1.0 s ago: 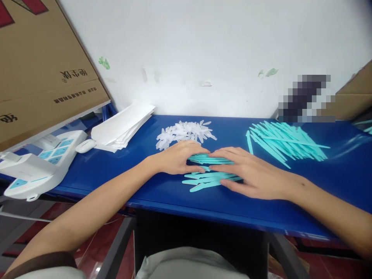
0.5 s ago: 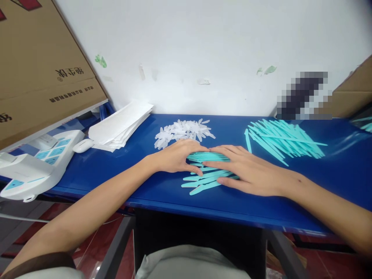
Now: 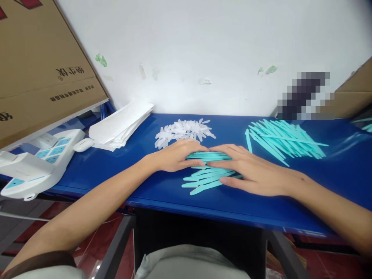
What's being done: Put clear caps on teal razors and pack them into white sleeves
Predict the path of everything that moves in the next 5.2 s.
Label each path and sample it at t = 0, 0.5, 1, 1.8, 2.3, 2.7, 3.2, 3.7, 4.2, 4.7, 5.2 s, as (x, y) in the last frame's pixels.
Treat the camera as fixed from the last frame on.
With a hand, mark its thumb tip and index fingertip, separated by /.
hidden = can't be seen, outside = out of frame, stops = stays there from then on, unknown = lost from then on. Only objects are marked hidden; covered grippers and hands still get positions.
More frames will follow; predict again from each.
left hand: (206, 166)/(212, 154) (199, 156)/(209, 154) (204, 166)/(209, 156) (203, 162)/(208, 156) (202, 163)/(209, 153) (201, 163)/(209, 153) (201, 162)/(209, 154) (200, 162)/(208, 154) (200, 161)/(209, 154) (199, 159)/(209, 155) (195, 155)/(208, 155)
right hand: (222, 184)/(205, 167) (220, 176)/(207, 162) (223, 184)/(207, 175) (223, 188)/(209, 180) (222, 188)/(208, 177) (220, 177)/(208, 169) (219, 184)/(205, 167) (218, 181)/(206, 168) (218, 174)/(206, 168) (218, 179)/(207, 172) (216, 176)/(207, 161)

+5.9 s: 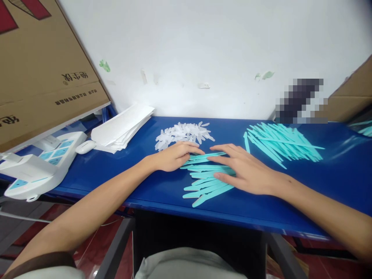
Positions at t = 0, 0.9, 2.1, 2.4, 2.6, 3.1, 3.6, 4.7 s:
small bunch of teal razors: (207, 177) (207, 177) (214, 180) (215, 180) (214, 179) (214, 168) (213, 166) (209, 164)
few teal razors: hidden hidden (239, 148) (243, 147) (248, 147) hidden hidden hidden
left hand: (189, 155)/(205, 155) (196, 155)/(204, 157) (203, 169)/(201, 165) (213, 204)/(220, 168) (210, 201)/(220, 169) (206, 178)/(214, 163) (206, 176)/(213, 160) (192, 157)/(194, 155)
right hand: (214, 175)/(207, 160) (214, 178)/(206, 159) (240, 162)/(244, 165) (239, 148)/(244, 150) (241, 142)/(244, 146) (227, 147)/(224, 147) (224, 151)/(221, 152) (225, 158)/(224, 158)

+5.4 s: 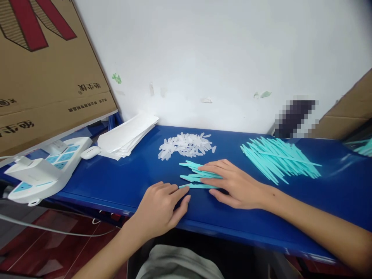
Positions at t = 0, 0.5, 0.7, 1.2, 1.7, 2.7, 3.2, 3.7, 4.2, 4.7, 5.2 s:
teal razor: (205, 187) (212, 189) (209, 188) (207, 189) (207, 189) (205, 189) (207, 189) (208, 189) (211, 198) (210, 196) (213, 199)
clear razor cap: hidden hidden hidden hidden (170, 164) (171, 181) (175, 186) (176, 185) (179, 194) (182, 197) (190, 200)
left hand: (188, 197)/(189, 190) (189, 198)/(193, 187) (191, 200)/(195, 188) (165, 172)/(165, 156) (169, 180)/(176, 170) (161, 179)/(175, 177) (170, 186)/(176, 185) (171, 186)/(174, 187) (176, 195)/(179, 191) (179, 196)/(175, 198) (191, 200)/(187, 203)
right hand: (211, 192)/(201, 184) (228, 184)/(209, 179) (215, 190)/(204, 184) (213, 191)/(208, 191) (214, 192)/(205, 190) (214, 193)/(205, 193) (214, 189)/(209, 189) (212, 187)/(217, 192) (214, 197)/(217, 202) (214, 195)/(215, 200) (212, 198)/(213, 204)

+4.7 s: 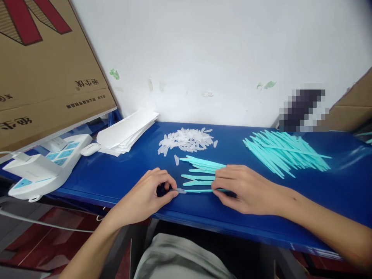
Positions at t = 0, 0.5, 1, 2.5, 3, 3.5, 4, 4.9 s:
clear razor cap: (181, 191) (190, 194) stops
clear razor cap: (177, 160) (177, 160) (176, 158) (181, 180) (181, 181) (190, 181) (186, 184) (188, 181)
left hand: (179, 191)/(175, 193) (192, 194)/(188, 198) (172, 171)/(180, 161) (175, 180)/(176, 181) (176, 180)/(178, 180) (189, 177)/(189, 182) (169, 166)/(172, 159) (163, 172)/(175, 173)
right hand: (215, 189)/(216, 195) (213, 192)/(215, 199) (218, 183)/(216, 185) (220, 175)/(223, 180) (218, 180)/(221, 185) (216, 182)/(218, 185) (215, 182)/(218, 186) (219, 173)/(222, 179)

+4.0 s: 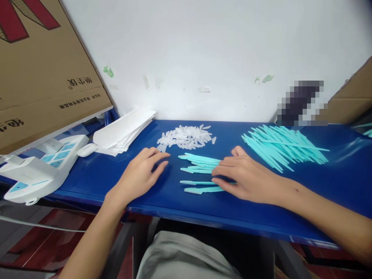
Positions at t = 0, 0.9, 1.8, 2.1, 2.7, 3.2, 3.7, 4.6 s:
teal razor: hidden hidden (206, 172) (209, 177) (213, 167) (214, 168) (213, 169) (212, 171)
clear razor cap: hidden (171, 169) (175, 173) (175, 174) (179, 169) (181, 170) stops
left hand: (167, 164)/(171, 157) (162, 171)/(174, 171) (171, 173)/(174, 174) (171, 173)/(172, 175) (174, 168)/(173, 173) (178, 170)/(177, 172) (177, 171)/(178, 172) (178, 171)/(180, 173)
right hand: (214, 179)/(218, 182) (218, 170)/(221, 175) (220, 174)/(222, 177) (218, 180)/(226, 183) (225, 163)/(226, 165) (233, 161)/(224, 161) (226, 168)/(219, 170) (220, 173)/(215, 174)

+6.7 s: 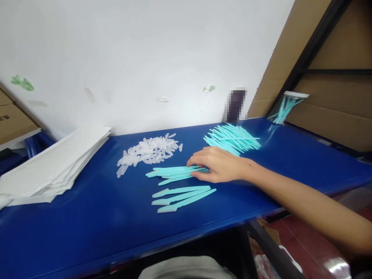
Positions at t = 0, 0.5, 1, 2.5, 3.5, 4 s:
pair of teal razors: hidden hidden hidden (178, 155) (183, 154) (179, 147)
clear razor cap: hidden hidden hidden (143, 148) (157, 154) (156, 153)
right hand: (193, 175)/(189, 171) (193, 177)/(190, 172) (189, 179)/(190, 174) (189, 153)/(187, 154) (188, 155)/(187, 155) (189, 150)/(189, 151)

